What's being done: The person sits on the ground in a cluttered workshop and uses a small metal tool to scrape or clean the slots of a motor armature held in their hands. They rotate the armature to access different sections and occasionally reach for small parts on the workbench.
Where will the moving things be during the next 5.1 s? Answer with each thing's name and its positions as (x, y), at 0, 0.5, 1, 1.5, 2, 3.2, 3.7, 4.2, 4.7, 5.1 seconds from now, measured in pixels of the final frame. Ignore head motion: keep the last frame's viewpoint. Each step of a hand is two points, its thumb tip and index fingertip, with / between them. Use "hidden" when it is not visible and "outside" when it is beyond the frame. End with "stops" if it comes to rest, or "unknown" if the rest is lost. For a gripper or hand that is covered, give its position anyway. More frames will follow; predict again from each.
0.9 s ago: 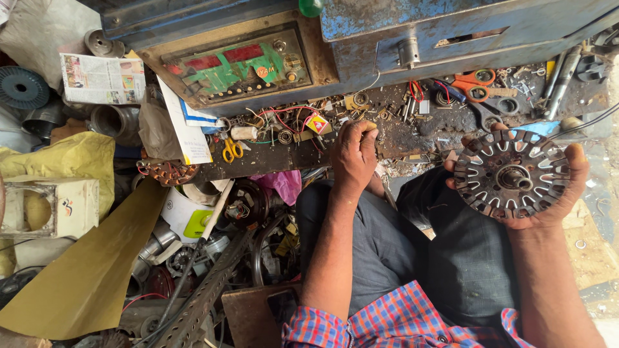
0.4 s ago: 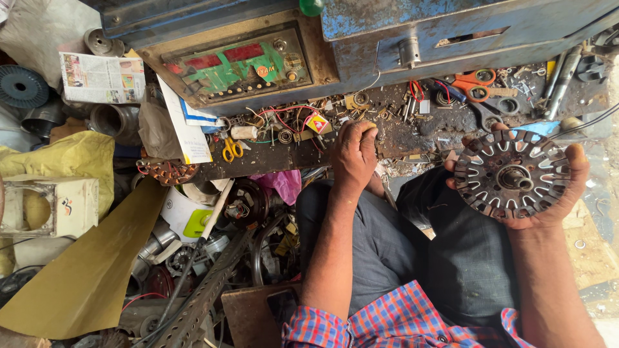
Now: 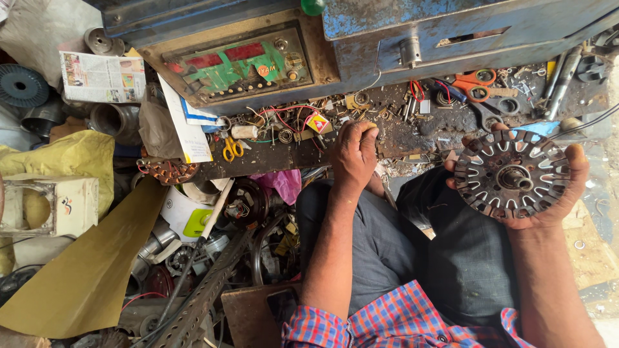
round slotted motor armature: (512, 176) (490, 177) (406, 174) (383, 126) (376, 117) stops
small metal knife: hidden hidden (371, 147) hidden hidden hidden hidden (420, 175) (419, 173) (426, 165)
left hand: (375, 128)/(370, 128) (444, 170)/(448, 166) (392, 148)/(399, 157) (387, 98)/(385, 108) (351, 127)/(354, 127) (421, 174)/(419, 175) (417, 173)/(411, 182) (419, 175)/(414, 181) (420, 175)/(417, 180) (416, 172)/(416, 175)
right hand: (580, 150)/(493, 124) (558, 148)/(494, 138) (457, 142)/(409, 148) (422, 156)/(399, 137) (428, 160)/(403, 138) (443, 157)/(437, 151) (436, 164)/(431, 159) (433, 168)/(428, 160) (424, 169)/(423, 169) (443, 157)/(440, 154)

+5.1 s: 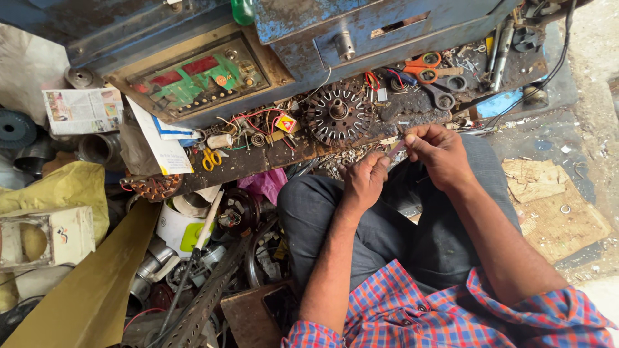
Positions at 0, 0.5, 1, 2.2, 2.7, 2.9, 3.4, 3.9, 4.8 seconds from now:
small metal knife: (395, 150) (396, 152) (397, 151) (396, 146) (396, 140) (389, 140) (378, 133) (375, 139) (375, 137)
left hand: (386, 158)/(388, 161) (385, 161)/(391, 172) (384, 163)/(390, 173) (389, 155)/(389, 156) (385, 154)/(384, 155) (381, 153)/(381, 154) (381, 151)/(377, 143) stops
right hand: (408, 140)/(405, 138) (410, 142)/(402, 137) (409, 144)/(400, 140) (405, 135)/(404, 141) (397, 145)/(396, 146) (405, 137)/(403, 139) (396, 146)/(394, 145) (391, 153)/(386, 146) (391, 153)/(387, 150)

